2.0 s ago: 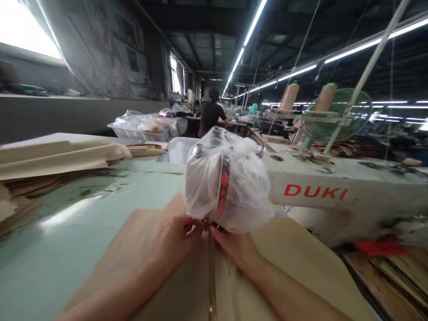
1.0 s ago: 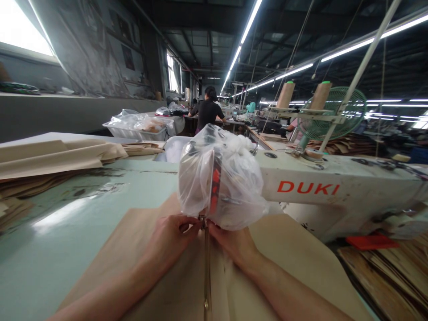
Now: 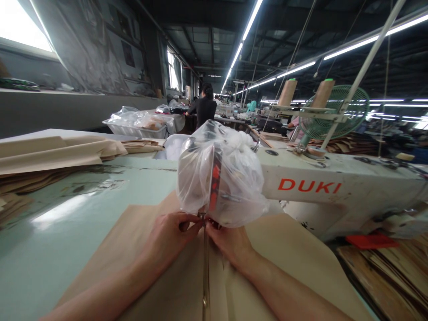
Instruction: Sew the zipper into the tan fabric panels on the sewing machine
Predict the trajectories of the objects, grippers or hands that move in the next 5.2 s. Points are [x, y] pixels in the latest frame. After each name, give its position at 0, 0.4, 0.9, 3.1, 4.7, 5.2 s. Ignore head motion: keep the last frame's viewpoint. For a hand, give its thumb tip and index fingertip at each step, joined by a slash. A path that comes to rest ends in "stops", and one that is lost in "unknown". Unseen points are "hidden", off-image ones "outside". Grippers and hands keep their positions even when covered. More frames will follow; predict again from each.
right hand: [209, 222]/[203, 221] [208, 216]/[205, 214] [207, 217]/[207, 219] [215, 208]/[211, 204] [203, 218]/[203, 216] [203, 215]/[207, 205]

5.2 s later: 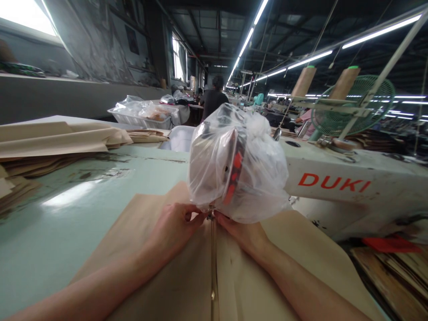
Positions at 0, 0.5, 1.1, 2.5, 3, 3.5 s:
tan fabric panels with zipper: [214, 261] [214, 262] [214, 261] [213, 261] [214, 261] [210, 252]
right hand: [211, 208]/[215, 198] [214, 206]/[218, 194] [211, 208]/[214, 208] [216, 212]/[212, 208] unknown

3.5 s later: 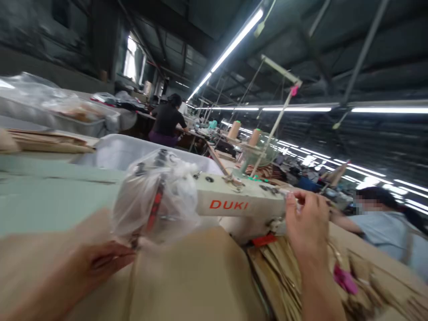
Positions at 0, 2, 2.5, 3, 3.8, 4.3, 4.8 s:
tan fabric panels with zipper: [134, 285] [139, 295] stops
left hand: [141, 248]/[142, 254] [136, 238]/[134, 246] [136, 239]/[134, 246] [136, 240]/[135, 247] [138, 241]/[136, 247] [138, 245]/[136, 244] [138, 240]/[133, 248]

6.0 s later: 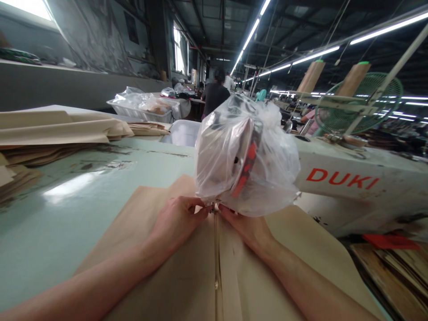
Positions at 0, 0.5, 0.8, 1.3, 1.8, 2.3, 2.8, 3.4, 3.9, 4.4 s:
right hand: [220, 202]/[221, 197] [217, 208]/[214, 204] [217, 208]/[215, 205] [219, 206]/[215, 203] [217, 207]/[214, 202] [217, 207]/[214, 204] [218, 207]/[215, 206] stops

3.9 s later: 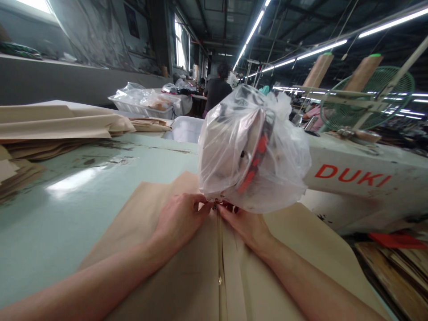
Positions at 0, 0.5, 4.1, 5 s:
tan fabric panels with zipper: [220, 251] [221, 252] [221, 263] [221, 264]
pink-handled thread snips: hidden hidden [350, 251] [258, 237]
left hand: [211, 201]/[209, 210] [211, 202]/[210, 206] [221, 218]/[221, 218] [216, 217]/[218, 217]
right hand: [220, 204]/[218, 204] [220, 204]/[220, 204] [363, 259]/[339, 257] [257, 241]/[264, 249]

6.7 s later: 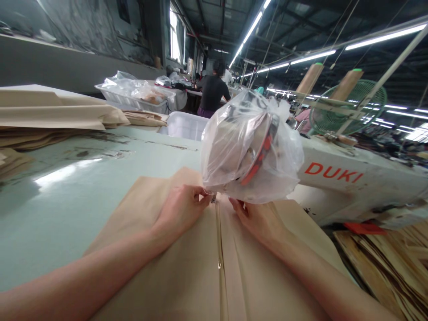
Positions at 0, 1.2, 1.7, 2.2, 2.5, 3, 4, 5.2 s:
left hand: [212, 194]/[209, 201] [213, 198]/[212, 199] [215, 208]/[209, 207] [212, 235]/[218, 220] [211, 240]/[221, 222] [211, 249]/[221, 217] [210, 244]/[221, 211] [209, 245]/[220, 210]
right hand: [236, 199]/[234, 201] [218, 196]/[219, 201] unknown

